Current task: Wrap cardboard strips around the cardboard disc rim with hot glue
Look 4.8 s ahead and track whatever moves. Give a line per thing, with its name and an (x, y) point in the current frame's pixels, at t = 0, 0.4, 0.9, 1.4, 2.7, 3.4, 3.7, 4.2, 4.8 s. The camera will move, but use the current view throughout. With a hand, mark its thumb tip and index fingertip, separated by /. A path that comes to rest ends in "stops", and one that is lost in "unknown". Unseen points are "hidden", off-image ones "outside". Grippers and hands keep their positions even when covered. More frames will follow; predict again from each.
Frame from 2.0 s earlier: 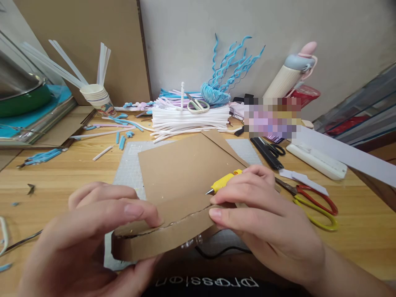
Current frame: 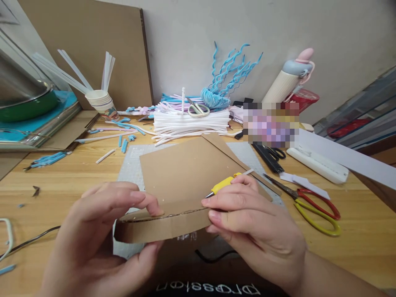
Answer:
cardboard disc with rim strip: (164, 223) (163, 224) (172, 200) (175, 197) (177, 234) (181, 188) (184, 187) (191, 187) (188, 189)
left hand: (142, 228)/(140, 198) (144, 224)/(137, 197) (152, 245)/(113, 162) (158, 212)/(123, 157) (169, 175)/(194, 176) (154, 184)/(140, 166) (157, 184)/(139, 170) (162, 181)/(147, 170) (162, 184)/(148, 171)
right hand: (213, 214)/(214, 230) (214, 213)/(210, 227) (219, 198)/(216, 206) (218, 194)/(216, 201) (180, 176)/(184, 175) (208, 217)/(213, 164) (213, 199)/(221, 160) (219, 193)/(216, 171) (222, 206)/(208, 174)

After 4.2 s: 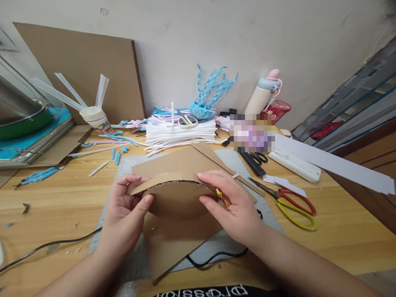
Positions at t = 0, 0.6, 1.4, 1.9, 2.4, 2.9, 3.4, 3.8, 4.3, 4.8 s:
cardboard disc with rim strip: (178, 194) (175, 196) (173, 201) (170, 205) (171, 204) (171, 205) (173, 204) stops
left hand: (152, 190)/(139, 181) (152, 192)/(140, 181) (130, 183)/(116, 211) (114, 178)/(99, 208) (120, 183)/(102, 211) (114, 189)/(88, 224) (124, 195)/(112, 219) (131, 194)/(123, 218) (137, 199)/(128, 224) (141, 200)/(132, 225)
right hand: (204, 198)/(197, 178) (202, 208)/(191, 181) (204, 198)/(191, 188) (202, 201)/(187, 192) (202, 199)/(184, 191) (205, 200)/(187, 193) (207, 199)/(189, 192) stops

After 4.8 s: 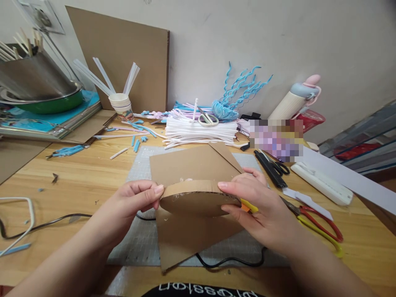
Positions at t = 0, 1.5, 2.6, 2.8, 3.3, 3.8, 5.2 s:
cardboard disc with rim strip: (196, 199) (199, 202) (203, 196) (200, 195) (194, 192) (195, 193) (191, 190)
small white foam board piece: (319, 210) (319, 210) (319, 210) (319, 210) (319, 210) (316, 195) (183, 202)
left hand: (165, 188)/(152, 210) (173, 204)/(197, 190) (167, 197)/(190, 187) (167, 197)/(187, 183) (158, 193)/(181, 181) (160, 193)/(185, 181) (167, 197)/(188, 178)
right hand: (229, 201)/(216, 191) (237, 203)/(211, 194) (296, 175)/(289, 161) (308, 188)/(301, 185) (295, 191)/(297, 187) (308, 191)/(305, 187) (198, 222)/(183, 224)

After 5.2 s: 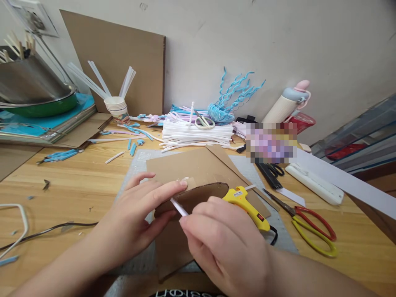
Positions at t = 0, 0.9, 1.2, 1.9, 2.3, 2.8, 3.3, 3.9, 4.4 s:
small white foam board piece: (181, 208) (237, 214) (257, 202) (285, 190) (263, 204) (246, 192) (245, 190) (243, 189) (237, 198)
left hand: (164, 203)/(185, 183) (164, 203)/(185, 187) (163, 201)/(182, 184) (162, 200)/(177, 178) (163, 199)/(176, 178) (162, 200)/(181, 183) (161, 201)/(182, 185) (162, 203)/(184, 188) (162, 202)/(185, 190)
right hand: (196, 228)/(181, 230) (223, 208)/(217, 209) (233, 199)/(233, 197) (243, 190)/(246, 189) (240, 209)/(235, 206) (248, 210)/(231, 208) (253, 205)/(235, 200) (263, 209)/(239, 209) (258, 219)/(232, 219)

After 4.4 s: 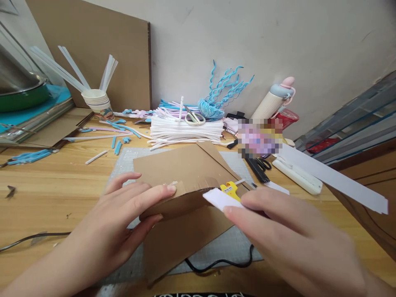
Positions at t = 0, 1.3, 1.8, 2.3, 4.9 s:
small white foam board piece: (223, 200) (237, 171) (243, 177) (261, 175) (231, 200)
right hand: (247, 218)/(221, 219) (230, 173)/(222, 175) (239, 180)/(230, 177) (261, 175)/(252, 170) (221, 189)/(217, 212)

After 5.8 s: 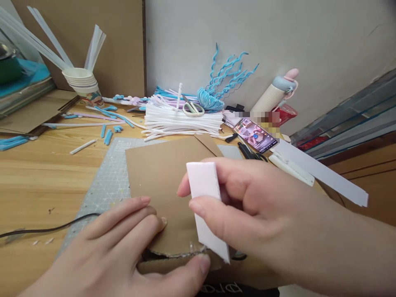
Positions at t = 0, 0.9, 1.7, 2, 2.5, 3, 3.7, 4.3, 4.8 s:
cardboard disc with rim strip: hidden (189, 242) (175, 234) (179, 233) (189, 233) (188, 233) (185, 227) (179, 195) (180, 211)
small white foam board piece: (208, 210) (170, 192) (197, 211) (203, 210) (207, 190) (232, 198) (243, 189) (254, 159) hidden
right hand: (193, 200)/(187, 211) (147, 185)/(157, 204) (168, 263)/(207, 240) (184, 237)/(211, 223) (187, 210)/(208, 201) (215, 208)/(232, 203) (229, 193)/(240, 195) (248, 153)/(250, 165) (226, 172)/(222, 174)

